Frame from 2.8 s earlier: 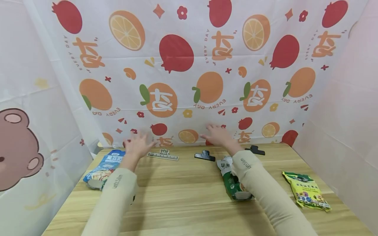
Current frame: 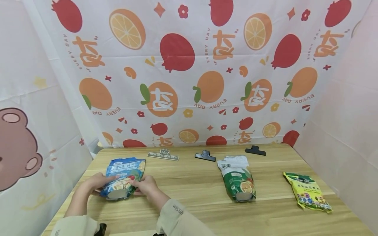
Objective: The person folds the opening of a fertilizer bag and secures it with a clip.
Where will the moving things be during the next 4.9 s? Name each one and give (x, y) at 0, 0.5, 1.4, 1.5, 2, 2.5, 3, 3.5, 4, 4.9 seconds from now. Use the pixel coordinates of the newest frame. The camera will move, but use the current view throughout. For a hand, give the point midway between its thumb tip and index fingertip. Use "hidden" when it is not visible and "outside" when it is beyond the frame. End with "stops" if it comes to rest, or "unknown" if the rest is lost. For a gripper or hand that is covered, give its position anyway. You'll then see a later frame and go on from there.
blue fertilizer bag: (123, 178) (130, 179) (142, 180) (142, 180) (144, 180) (146, 178) (147, 177) (149, 174) stops
left hand: (101, 180) (104, 185) (120, 186) (120, 187) (120, 184) (121, 181) (122, 181) (123, 176) (125, 174) (128, 177)
right hand: (122, 183) (129, 185) (144, 182) (143, 182) (145, 184) (147, 181) (147, 179) (148, 176) stops

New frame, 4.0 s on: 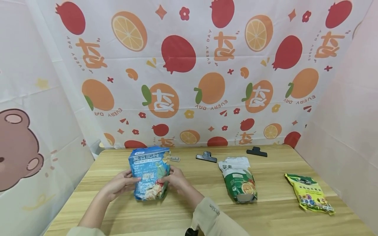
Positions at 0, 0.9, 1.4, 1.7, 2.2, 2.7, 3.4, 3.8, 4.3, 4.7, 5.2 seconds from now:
left hand: (127, 174) (130, 177) (130, 184) (130, 184) (136, 178) (139, 174) (129, 158) (134, 161) (132, 160) (133, 159) (136, 161)
right hand: (151, 174) (149, 176) (147, 184) (148, 183) (153, 176) (155, 171) (155, 156) (152, 160) (152, 158) (153, 156) (151, 158)

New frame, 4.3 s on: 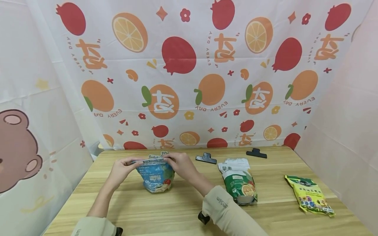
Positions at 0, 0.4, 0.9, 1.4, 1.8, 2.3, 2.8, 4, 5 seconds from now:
left hand: (132, 161) (132, 160) (136, 162) (143, 167) (143, 169) (141, 168) (132, 167) (139, 164) (132, 163)
right hand: (152, 159) (153, 157) (151, 159) (145, 165) (145, 165) (146, 165) (154, 166) (150, 160) (155, 161)

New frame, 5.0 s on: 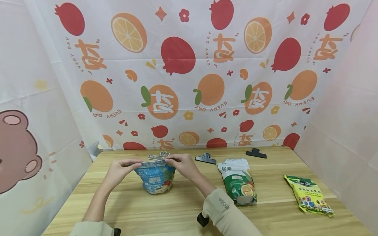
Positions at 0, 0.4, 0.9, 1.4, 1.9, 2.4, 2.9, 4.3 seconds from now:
left hand: (131, 164) (130, 163) (140, 164) (139, 164) (133, 166) (133, 170) (129, 170) (123, 168)
right hand: (154, 161) (155, 160) (144, 162) (143, 161) (154, 163) (155, 165) (150, 166) (164, 148)

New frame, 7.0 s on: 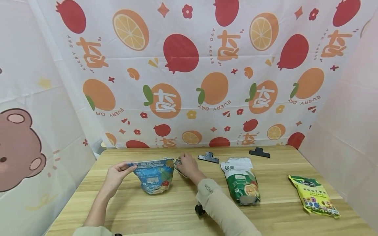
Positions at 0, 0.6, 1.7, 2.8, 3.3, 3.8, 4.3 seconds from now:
white piano-key clip: (178, 167) (183, 169) (169, 133) (153, 147) (150, 154) (148, 163) (147, 164)
right hand: (167, 162) (171, 163) (164, 130) (148, 143) (143, 150) (138, 161) (136, 164)

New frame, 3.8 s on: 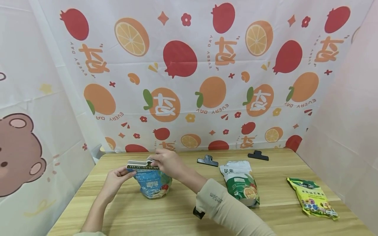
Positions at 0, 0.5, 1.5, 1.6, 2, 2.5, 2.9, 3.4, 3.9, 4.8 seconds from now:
left hand: (126, 171) (125, 171) (126, 172) (126, 172) (126, 172) (126, 172) (125, 172) (125, 171) (126, 171) (135, 183)
right hand: (138, 163) (136, 166) (136, 168) (135, 166) (140, 156) (137, 163) (136, 163) (135, 164) (149, 154) (155, 177)

